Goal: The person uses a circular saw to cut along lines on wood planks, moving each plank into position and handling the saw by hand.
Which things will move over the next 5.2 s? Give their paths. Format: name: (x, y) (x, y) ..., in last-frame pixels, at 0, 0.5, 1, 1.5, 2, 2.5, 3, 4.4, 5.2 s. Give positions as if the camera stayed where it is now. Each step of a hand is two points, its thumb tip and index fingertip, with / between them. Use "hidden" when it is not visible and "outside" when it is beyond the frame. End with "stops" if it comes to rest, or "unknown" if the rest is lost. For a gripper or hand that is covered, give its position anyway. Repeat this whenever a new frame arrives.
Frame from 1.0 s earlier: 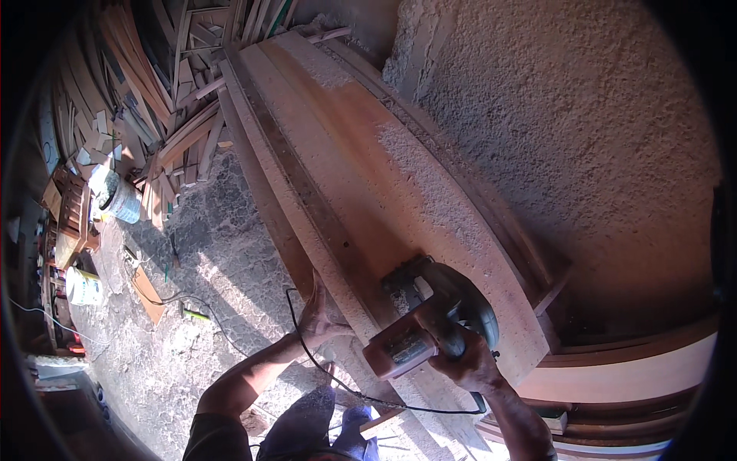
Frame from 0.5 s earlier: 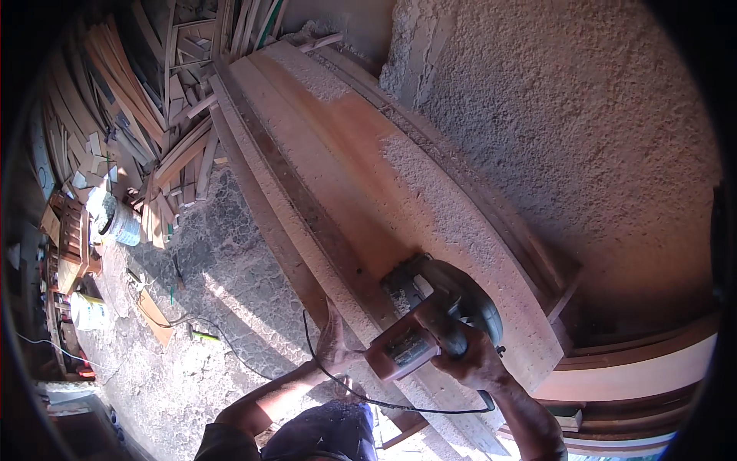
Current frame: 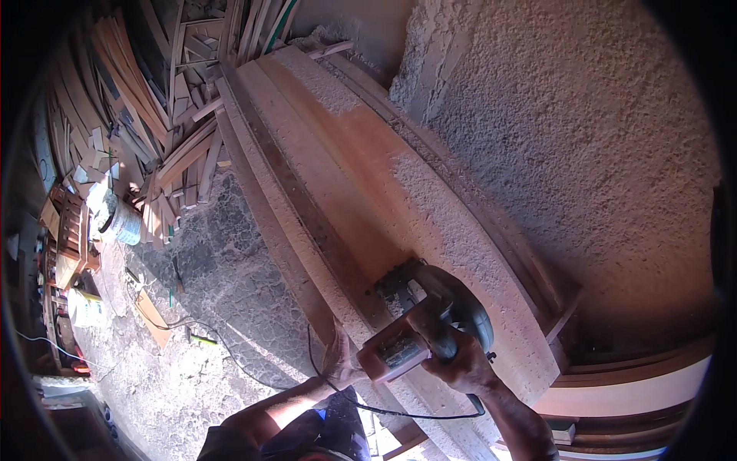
red and grey circular saw: (428, 322) (409, 297) (394, 276) (378, 254) (369, 239) (358, 225) (342, 201) (307, 155) (290, 133)
left hand: (377, 373)/(334, 320) (377, 373)/(345, 328) (371, 378)/(351, 339) (370, 377)/(359, 344) (275, 281)/(275, 270) (290, 249)/(282, 220) (294, 256)/(283, 223) (300, 265)/(286, 232) (298, 267)/(287, 233)
right hand: (425, 364)/(427, 333) (408, 342)/(414, 324) (393, 320)/(398, 303) (377, 297)/(381, 269) (366, 282)/(369, 253) (355, 265)/(359, 240) (339, 238)/(342, 218) (301, 180)/(312, 175) (284, 153)/(294, 149)

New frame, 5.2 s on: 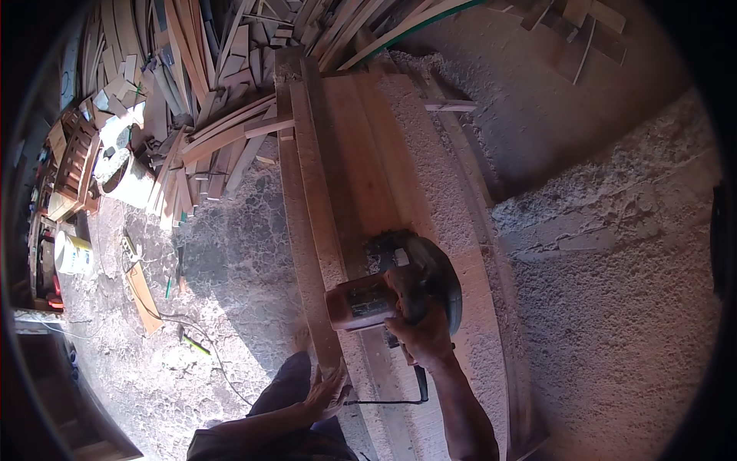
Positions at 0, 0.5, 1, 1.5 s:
red and grey circular saw: (398, 288) (398, 282) (390, 256) (382, 228)
left hand: (346, 390)/(345, 358) (314, 261)/(316, 234) (313, 270)/(314, 238) (316, 273)/(317, 246)
right hand: (387, 324)/(397, 314) (387, 318)/(396, 307) (378, 289)/(389, 282) (370, 259)/(381, 251)

